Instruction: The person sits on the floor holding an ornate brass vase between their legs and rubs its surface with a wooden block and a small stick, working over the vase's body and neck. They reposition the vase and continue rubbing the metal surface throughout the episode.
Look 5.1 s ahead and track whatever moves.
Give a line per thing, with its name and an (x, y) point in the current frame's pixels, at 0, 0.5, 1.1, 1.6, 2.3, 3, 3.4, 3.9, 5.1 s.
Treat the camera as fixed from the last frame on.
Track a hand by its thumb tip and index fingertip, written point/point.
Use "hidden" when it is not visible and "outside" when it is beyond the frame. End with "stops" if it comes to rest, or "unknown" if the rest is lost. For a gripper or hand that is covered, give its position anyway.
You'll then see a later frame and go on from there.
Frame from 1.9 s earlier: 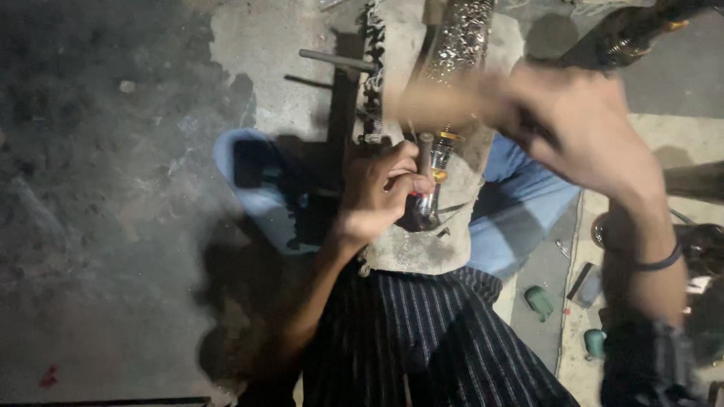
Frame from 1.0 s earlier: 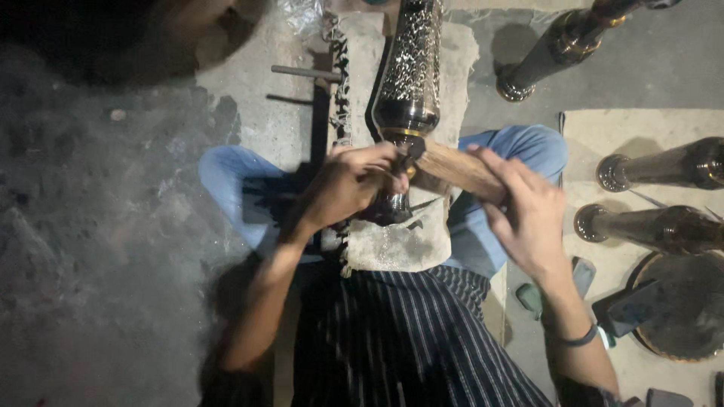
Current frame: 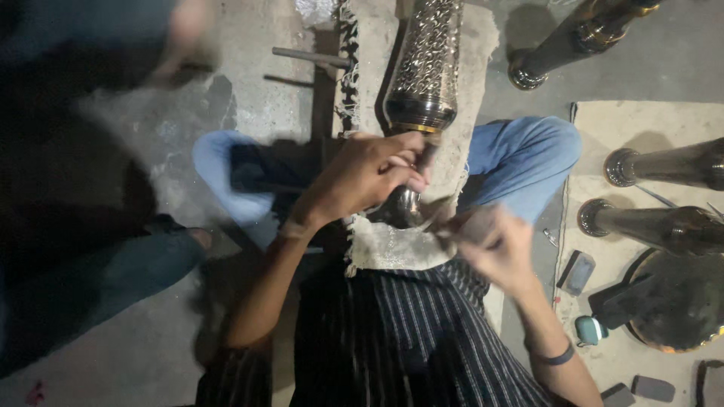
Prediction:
wooden block mallet: (469, 230) (525, 156) (540, 160) (533, 112) (543, 224) (552, 188) (506, 237) (458, 252) (467, 325)
small chisel stick with red band: (424, 158) (429, 154) (418, 156) (402, 151) (405, 163) (391, 178) (272, 274) (295, 252) (316, 311)
engraved brass vase: (422, 93) (416, 94) (416, 94) (416, 94) (416, 94) (416, 94) (416, 94) (416, 94) (424, 178)
cloth-covered wooden work stand: (402, 136) (402, 136) (402, 136) (402, 136) (402, 136) (402, 136) (402, 136) (402, 136) (399, 216)
left hand: (417, 169)/(425, 151) (416, 167)/(426, 156) (404, 168)/(420, 152) (405, 169)/(407, 158) (388, 173)/(408, 165) (389, 184)/(404, 172) (290, 274)/(280, 265) (320, 248)/(317, 233) (336, 313)/(332, 290)
right hand: (455, 238)/(460, 219) (483, 161)/(502, 157) (498, 164)/(518, 154) (483, 137)/(513, 109) (494, 225)/(526, 213) (502, 202)/(532, 176) (467, 231)/(478, 213) (428, 238)/(434, 220) (436, 320)/(449, 286)

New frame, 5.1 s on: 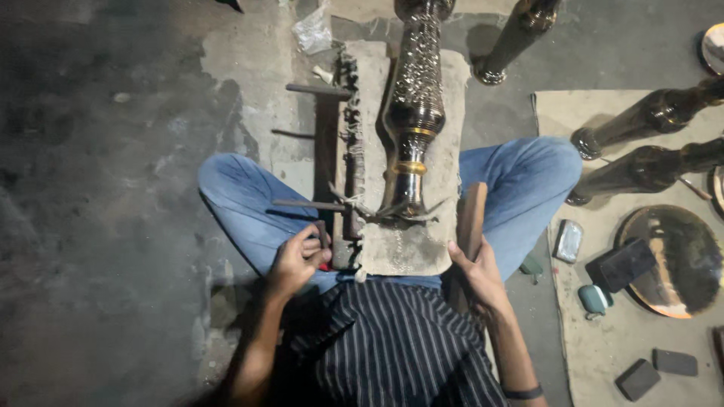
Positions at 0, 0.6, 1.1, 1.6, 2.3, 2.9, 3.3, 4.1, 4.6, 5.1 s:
wooden block mallet: (469, 237) (467, 239) (466, 222) (469, 225) (467, 223) (473, 243) (498, 236) (515, 207) (583, 144) (537, 168)
small chisel stick with red band: (324, 243) (321, 249) (323, 246) (325, 243) hidden hidden (287, 249) (432, 185) (454, 198) (443, 194)
engraved brass vase: (415, 102) (414, 111) (411, 112) (415, 116) (417, 103) (422, 135) stops
cloth-covered wooden work stand: (396, 161) (397, 164) (395, 166) (398, 166) (400, 162) (406, 176) stops
left hand: (343, 244)/(339, 223) (329, 250)/(336, 239) (329, 247)/(321, 221) (334, 245)/(327, 227) (331, 245)/(341, 211) (332, 262)/(339, 232) (295, 256)/(289, 234) (418, 193)/(439, 179) (433, 203)/(467, 183) (426, 201)/(444, 195)
right hand: (440, 229)/(448, 212) (440, 241)/(451, 217) (438, 239)/(450, 196) (433, 235)/(448, 203) (437, 230)/(444, 190) (442, 251)/(456, 216) (469, 236)/(487, 217) (481, 195)/(506, 176) (546, 189)/(574, 149) (524, 190)/(552, 134)

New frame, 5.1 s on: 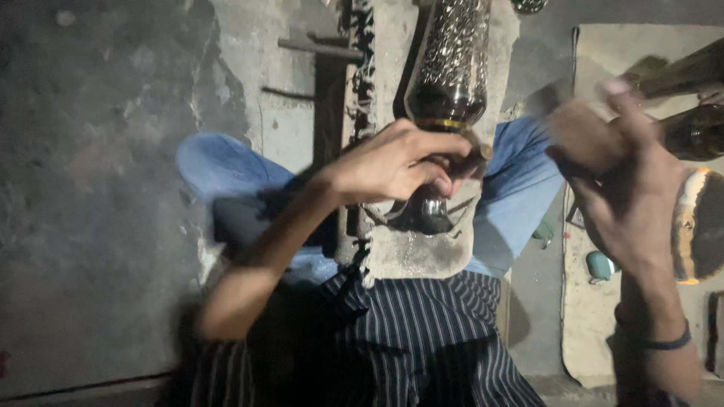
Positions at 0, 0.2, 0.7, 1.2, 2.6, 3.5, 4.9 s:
wooden block mallet: (594, 141) (563, 132) (553, 34) (416, 64) (479, 263) (623, 97) (538, 122)
small chisel stick with red band: (467, 166) (458, 161) (433, 154) (389, 149) (452, 158) (483, 150) (483, 140)
left hand: (446, 174)/(468, 167) (431, 169)/(454, 161) (426, 168)/(433, 157) (410, 165)/(404, 160) (464, 170)/(463, 148) (485, 172)/(485, 140) (480, 162)/(488, 130)
right hand: (571, 168)/(624, 98) (557, 157)/(572, 90) (537, 100)/outside (531, 65)/(451, 13) (480, 251)/(484, 213) (576, 136)/(613, 84) (557, 149)/(553, 96)

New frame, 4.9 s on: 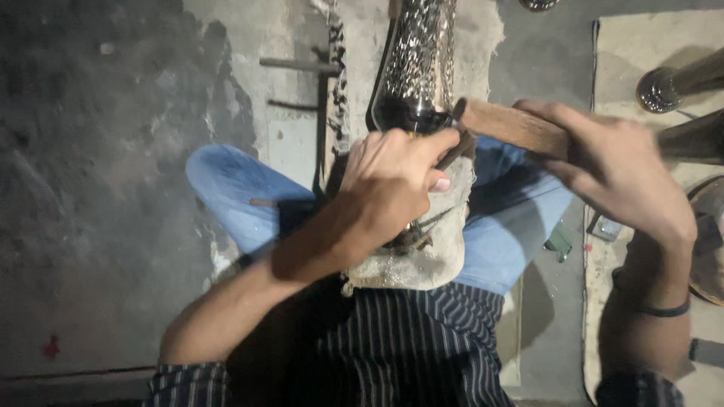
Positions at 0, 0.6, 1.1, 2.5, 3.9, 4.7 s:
wooden block mallet: (523, 130) (537, 152) (531, 162) (505, 114) (485, 110) (531, 83)
small chisel stick with red band: (450, 153) (449, 165) (463, 153) (433, 152) (410, 161) (424, 148)
left hand: (448, 175)/(456, 141) (444, 184)/(446, 157) (442, 178)/(473, 134) (430, 170)/(434, 142) (410, 166)/(413, 153) (426, 172)/(423, 142)
right hand: (546, 158)/(536, 103) (551, 177)/(540, 110) (500, 188)/(523, 175) (531, 136)/(519, 74) (553, 117)/(521, 66) (532, 123)/(527, 51)

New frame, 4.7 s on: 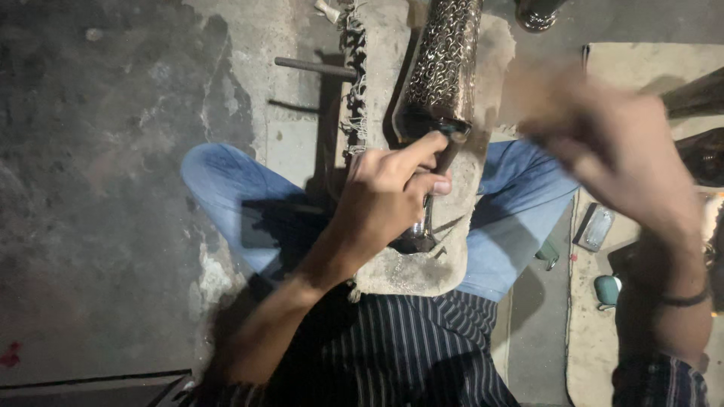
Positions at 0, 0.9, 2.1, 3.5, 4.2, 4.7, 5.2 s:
wooden block mallet: (549, 102) (583, 88) (478, 56) (560, 57) (432, 103) (423, 72) (419, 105)
small chisel stick with red band: (446, 157) (458, 160) (405, 163) (433, 157) (399, 162) (384, 158) (386, 159)
left hand: (446, 180)/(446, 151) (453, 178)/(451, 164) (415, 172)/(409, 170) (424, 169)/(425, 167) (406, 172)/(406, 170) (399, 169)/(394, 167) (398, 169)/(393, 166)
right hand: (545, 139)/(548, 71) (537, 157)/(551, 98) (527, 102)/(501, 24) (519, 131)/(526, 63) (525, 112)/(450, 50) (512, 90)/(427, 37) (498, 93)/(436, 47)

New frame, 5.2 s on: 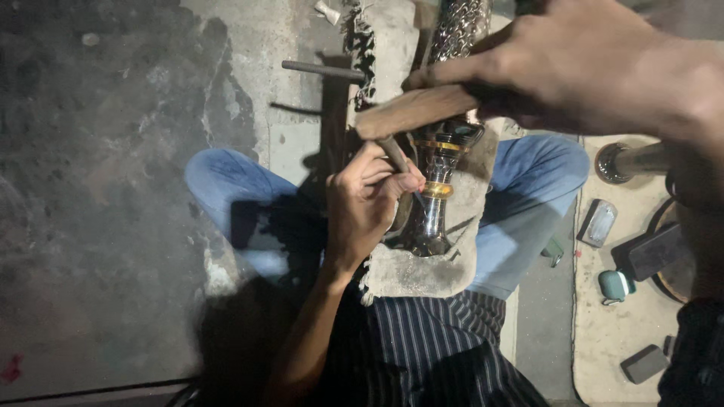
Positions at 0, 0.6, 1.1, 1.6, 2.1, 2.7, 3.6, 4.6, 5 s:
wooden block mallet: (430, 107) (463, 61) (445, 94) (407, 100) (362, 88) (571, 85) (533, 104) (469, 71) (449, 110)
small chisel stick with red band: (399, 162) (415, 152) (412, 155) (391, 160) (381, 169) (390, 180) (443, 183) (412, 172) (418, 172)
left hand: (412, 172)/(406, 169) (417, 173)/(425, 157) (410, 174)/(422, 162) (403, 173)/(399, 165) (397, 174)/(395, 176) (407, 192)/(403, 173) (436, 203)/(447, 176) (421, 187)/(419, 176) (424, 188)/(422, 183)
right hand: (509, 95)/(446, 51) (525, 97)/(478, 10) (511, 110)/(480, 46) (484, 79)/(419, 46) (438, 97)/(408, 69) (517, 130)/(564, 58) (524, 148)/(542, 81) (522, 132)/(491, 65) (532, 131)/(474, 78)

